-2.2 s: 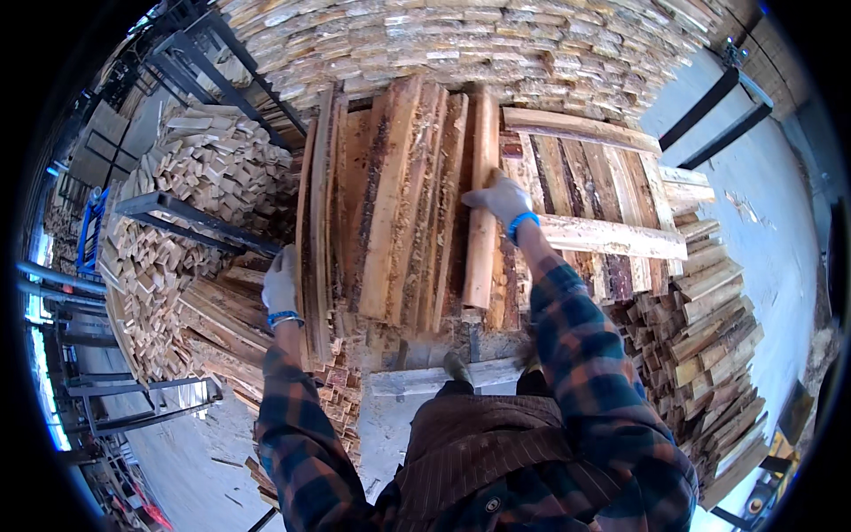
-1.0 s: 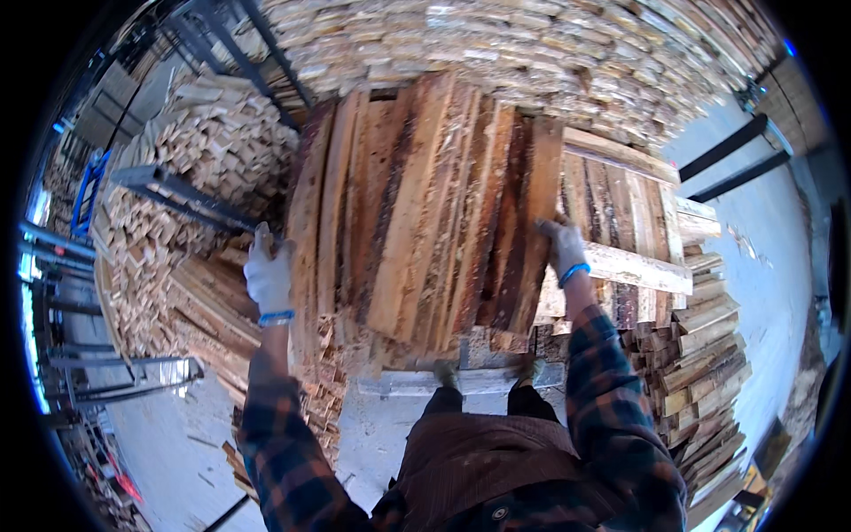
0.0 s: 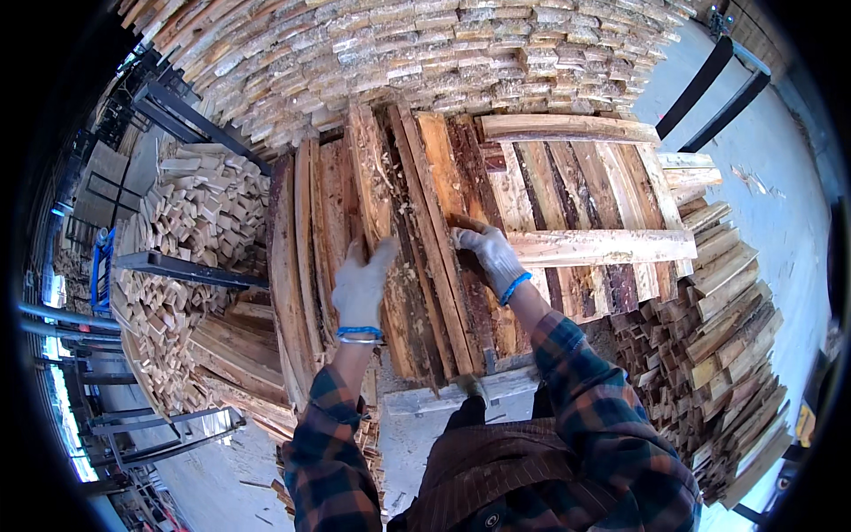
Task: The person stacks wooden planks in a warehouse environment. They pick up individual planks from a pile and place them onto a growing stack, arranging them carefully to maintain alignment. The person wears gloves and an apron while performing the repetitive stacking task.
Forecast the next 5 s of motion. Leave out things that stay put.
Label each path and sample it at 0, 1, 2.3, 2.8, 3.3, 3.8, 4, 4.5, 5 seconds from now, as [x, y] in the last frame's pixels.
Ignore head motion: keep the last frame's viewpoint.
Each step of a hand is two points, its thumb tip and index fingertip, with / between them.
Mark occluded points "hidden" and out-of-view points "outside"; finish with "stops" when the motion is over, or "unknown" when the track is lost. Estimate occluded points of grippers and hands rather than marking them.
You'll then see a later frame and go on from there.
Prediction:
tan plank with brown face: [439, 239] [435, 252] [657, 193] [657, 199] [679, 201] [661, 197] [658, 194] stops
cream plank with brown knots: hidden hidden [673, 201] [673, 201] [673, 201] [657, 202] [648, 201] [635, 209] [632, 192]
grey-brown plank: hidden hidden [657, 203] [657, 203] [657, 203] [617, 207] [614, 204] [593, 213] [611, 204]
thin wooden strip: hidden hidden hidden [688, 236] [760, 197] [818, 244] hidden hidden hidden
left hand: [396, 245]/[349, 244] [382, 284]/[342, 282] [652, 232]/[639, 188] [610, 210]/[594, 172] [677, 228]/[667, 197] [626, 216]/[627, 187] [612, 212]/[615, 176] [588, 238]/[586, 203] [619, 226]/[610, 201]
right hand: [454, 231]/[447, 221] [448, 254]/[447, 245] [656, 201]/[661, 180] [658, 203]/[658, 186] [770, 238]/[769, 233] [646, 212]/[663, 184] [626, 213]/[648, 184] [607, 218]/[622, 183] [648, 209]/[659, 172]

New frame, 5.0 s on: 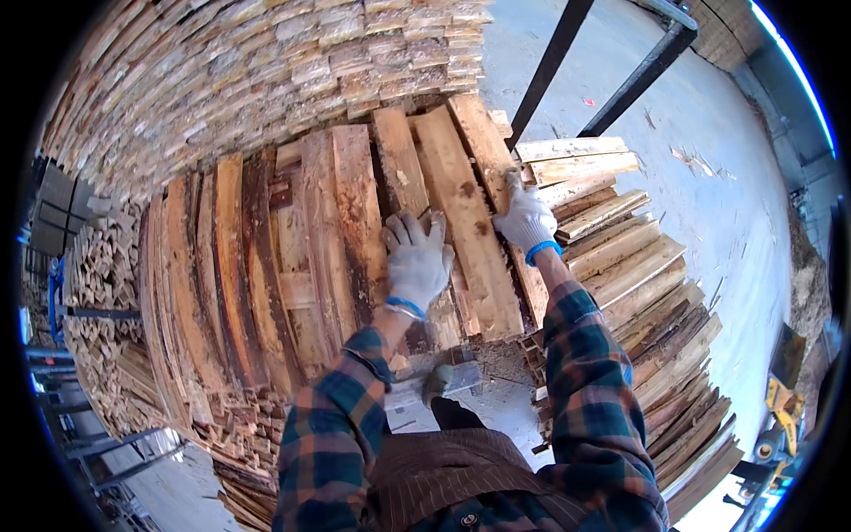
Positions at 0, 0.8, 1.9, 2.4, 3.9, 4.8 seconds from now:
grey-brown plank: [420, 226] [394, 224] [394, 224] [394, 224] [411, 232] [402, 220]
pale pinkish plank: [328, 246] [325, 254] [308, 251] [324, 249] stops
orange plank with dark bark: [234, 270] [234, 270] [234, 270] [234, 270] [233, 258] [308, 257]
dark bark-edged orange plank: [269, 270] [269, 270] [269, 270] [269, 270] [398, 221] [358, 242]
left hand: [442, 250]/[432, 219] [335, 233]/[292, 219] [296, 234]/[286, 229] [312, 233]/[308, 242] [253, 264]/[219, 233] [294, 227]/[286, 226]
right hand: [493, 224]/[517, 174] [506, 205]/[532, 168] [484, 200]/[500, 177] [521, 183]/[526, 174] [394, 233]/[426, 183] [342, 230]/[368, 176]

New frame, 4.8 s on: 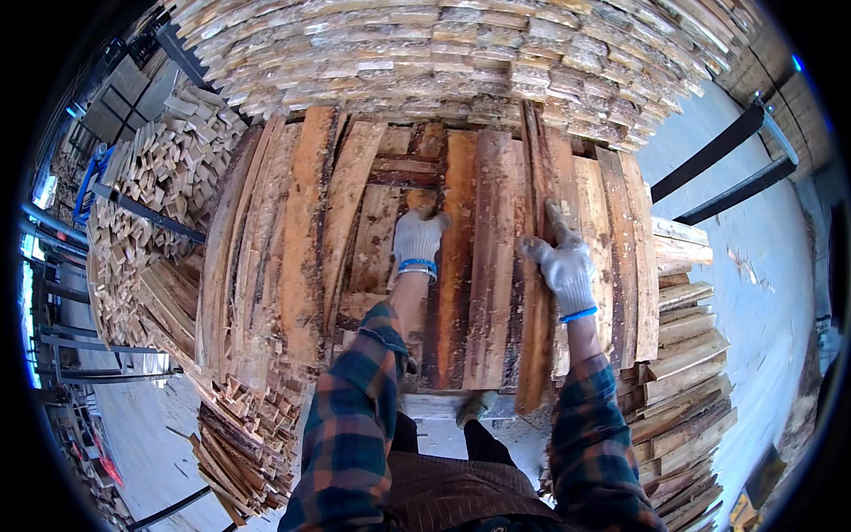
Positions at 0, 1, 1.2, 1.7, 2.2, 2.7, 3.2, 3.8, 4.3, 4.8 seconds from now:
dark bark-edged orange plank: [537, 259] [409, 255] [409, 233] stops
tapered plank with purple bark edge: [219, 246] [219, 246] [219, 246] [233, 261] [241, 283] [447, 402] [511, 369] [531, 259] stops
long smooth tan plank: hidden [228, 244] [228, 244] [238, 272] [248, 297] [463, 402] [525, 364] [540, 243] stops
left hand: [445, 217]/[429, 212] [332, 293]/[294, 244] [290, 266]/[258, 231] [217, 332]/[214, 332] [222, 349]/[231, 332] [359, 418]/[389, 394] [437, 386]/[440, 368] [519, 398]/[516, 385] [531, 372]/[541, 376] [467, 294]/[449, 269]
right hand: [520, 242]/[553, 201] [379, 250]/[391, 230] [345, 234]/[374, 211] [332, 244]/[370, 215] [214, 254]/[239, 262] [515, 442]/[495, 397] [557, 386]/[539, 352] [574, 347]/[579, 325] [562, 360]/[558, 362] [574, 331]/[565, 335]

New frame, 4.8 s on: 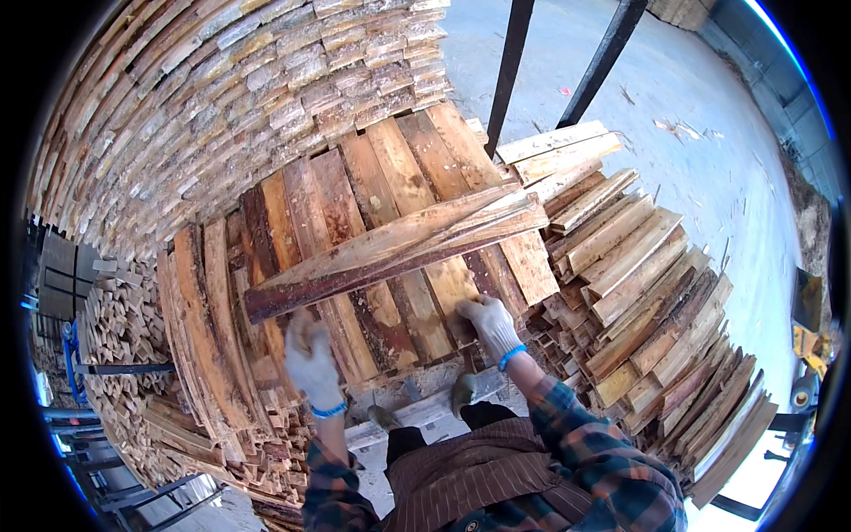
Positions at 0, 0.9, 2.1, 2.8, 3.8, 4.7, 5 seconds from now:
tapered plank with purple bark edge: [396, 253] [364, 223] [371, 188] [429, 300] [364, 332] stops
long smooth tan plank: [403, 233] [368, 210] [362, 159] [359, 151] stops
narrow orange-tan plank: hidden hidden hidden hidden hidden [213, 326] [321, 267]
left hand: [316, 326]/[300, 311] [334, 311]/[300, 297] [329, 313]/[309, 297] [303, 328]/[287, 319] [196, 359]/[171, 358] [184, 357]/[185, 346] [184, 367]/[184, 356]
right hand: [458, 304]/[455, 310] [383, 241]/[351, 188] [360, 193]/[332, 174] [426, 324]/[403, 295] [247, 348]/[254, 290] [206, 324]/[224, 274] [331, 297]/[337, 250]

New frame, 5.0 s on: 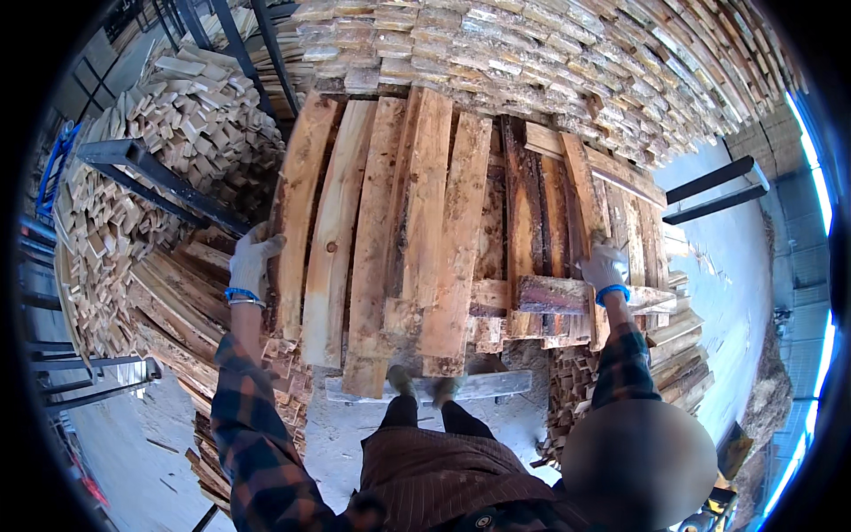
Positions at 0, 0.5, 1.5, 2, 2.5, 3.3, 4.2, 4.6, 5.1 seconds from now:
light orange plank: [425, 197] [427, 196] [625, 243] stops
wide tan plank: [374, 239] [374, 239] [498, 228] [602, 225] [614, 240] [614, 240] [614, 240] [603, 231] [610, 240]
sawdust-speckled tan plank: [459, 242] [459, 242] [459, 242] [445, 241] [485, 249] [486, 233] stops
pale plank with dark bark spot: hidden hidden [429, 248] [429, 248] [431, 230] [377, 262] [417, 235] [448, 231] [448, 231]
whitish plank with round knot: [336, 233] [336, 233] [336, 233] [336, 233] [336, 233] [327, 228] [371, 232] [403, 231] [403, 231]
peach-colored plank: [298, 213] [318, 205] [318, 205] [318, 205] [318, 205] [296, 198] [335, 205] [360, 209] [376, 214]
dark red bark plank: hidden hidden hidden hidden hidden [606, 235] [606, 235] [606, 235] [611, 258]
left hand: [283, 238]/[279, 224] [332, 251]/[304, 223] [507, 267]/[470, 219] [447, 262]/[410, 216] [428, 269]/[385, 221] [303, 218]/[271, 205] [328, 209]/[311, 202] [353, 208]/[335, 200] [582, 237]/[538, 207]
right hand: [569, 257]/[592, 227] [397, 212]/[430, 158] [532, 234]/[525, 215] [587, 239]/[590, 208] [487, 233]/[484, 226] [441, 254]/[447, 223] [451, 209]/[460, 186] [597, 256]/[624, 223] [608, 249]/[621, 232]

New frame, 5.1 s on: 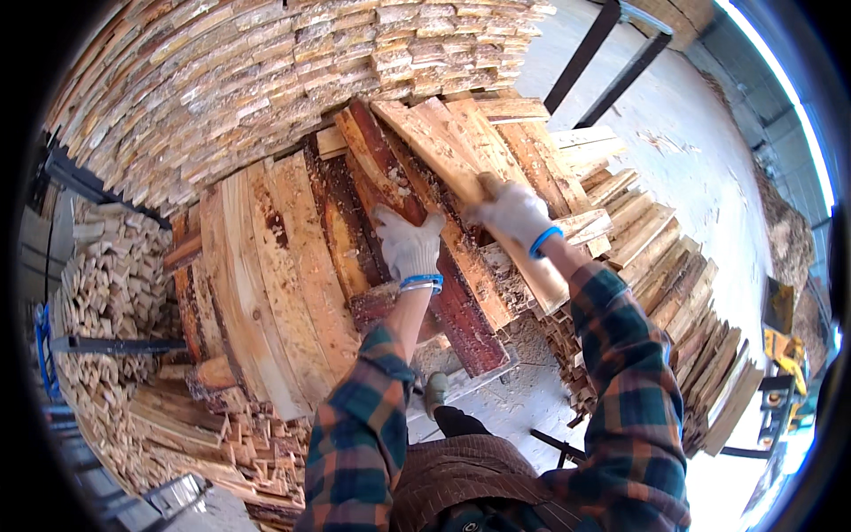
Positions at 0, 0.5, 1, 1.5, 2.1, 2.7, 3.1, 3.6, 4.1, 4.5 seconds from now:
light orange plank: [492, 166] [492, 166] [492, 166] [492, 166] [492, 166] [492, 166] [492, 166] [492, 166] [480, 198] [329, 440]
wide tan plank: [476, 197] [444, 223] [357, 288] [207, 318] [193, 311] [180, 303] [179, 319] stops
dark red bark plank: [423, 239] [371, 265] [372, 254] [373, 245] [373, 245] [373, 245] [371, 256] [529, 156] [548, 192] [548, 192]
left hand: [430, 214]/[369, 208] [354, 253]/[330, 246] [367, 286]/[328, 258] [212, 320]/[206, 300] [234, 323]/[194, 298] [200, 308]/[177, 298] [206, 315]/[186, 305] [268, 398]/[262, 381] [348, 404]/[339, 382] [287, 425]/[302, 411]
right hand: [466, 212]/[488, 179] [430, 236]/[463, 179] [366, 251]/[363, 233] [277, 307]/[273, 275] [281, 312]/[270, 285] [275, 317]/[269, 290] [359, 268]/[378, 211] [542, 193]/[549, 153] [484, 239]/[483, 186] [363, 449]/[324, 426]

